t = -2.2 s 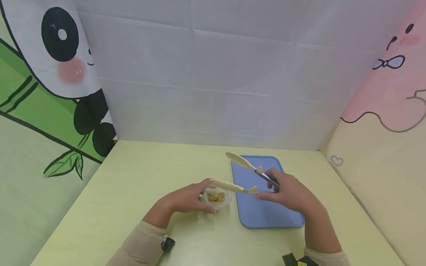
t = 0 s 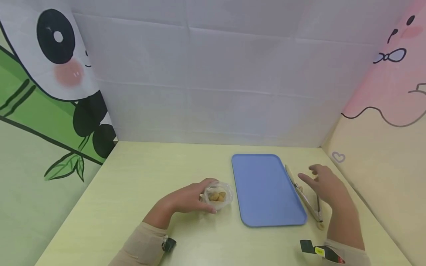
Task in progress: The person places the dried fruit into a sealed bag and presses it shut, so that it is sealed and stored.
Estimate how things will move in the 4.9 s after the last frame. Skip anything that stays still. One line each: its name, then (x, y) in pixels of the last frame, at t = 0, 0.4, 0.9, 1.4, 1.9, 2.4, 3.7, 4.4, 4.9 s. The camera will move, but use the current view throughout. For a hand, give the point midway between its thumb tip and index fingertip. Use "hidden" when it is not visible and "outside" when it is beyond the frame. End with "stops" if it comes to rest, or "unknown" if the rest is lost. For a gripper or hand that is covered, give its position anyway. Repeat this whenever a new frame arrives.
clear zip bag of dried fruit: (218, 197) (218, 196) (219, 201) (224, 198) (225, 192) (228, 196) (236, 193) (243, 200) (225, 191)
left hand: (211, 194) (212, 194) (212, 191) (212, 182) (216, 190) (217, 203) (219, 202) (217, 186) (209, 175)
right hand: (297, 172) (249, 178) (227, 197) (232, 191) (236, 184) (245, 191) (262, 181) (253, 184) (248, 178)

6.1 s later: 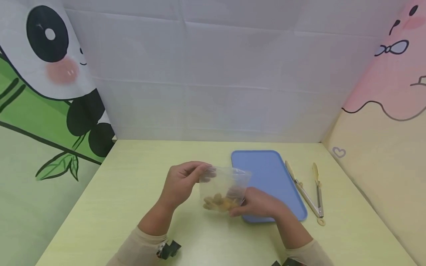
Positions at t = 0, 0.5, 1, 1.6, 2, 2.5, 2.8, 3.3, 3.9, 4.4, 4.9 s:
clear zip bag of dried fruit: (224, 190) (223, 192) (224, 199) (226, 205) (226, 203) stops
left hand: (203, 168) (207, 172) (208, 184) (213, 193) (210, 187) (210, 190) (205, 185) (202, 178) (205, 184) stops
right hand: (224, 206) (241, 180) (240, 185) (231, 192) (242, 190) (240, 189) (241, 186) (243, 181) (238, 183) (238, 186) (236, 187)

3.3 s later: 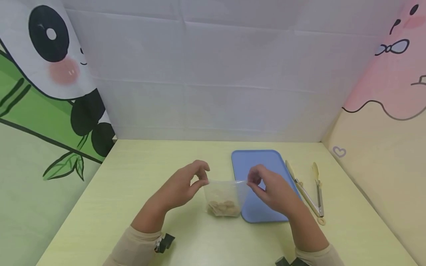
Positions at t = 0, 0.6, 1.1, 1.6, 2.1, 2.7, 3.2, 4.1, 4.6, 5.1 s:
clear zip bag of dried fruit: (224, 199) (225, 199) (224, 199) (224, 200) (225, 201) (225, 203) (225, 204) stops
left hand: (203, 177) (205, 183) (203, 184) (206, 184) (205, 187) (211, 189) (210, 190) (219, 196) (216, 198) (210, 193)
right hand: (243, 181) (237, 182) (238, 185) (236, 186) (235, 188) (231, 190) (229, 191) (224, 195) (224, 197) (230, 192)

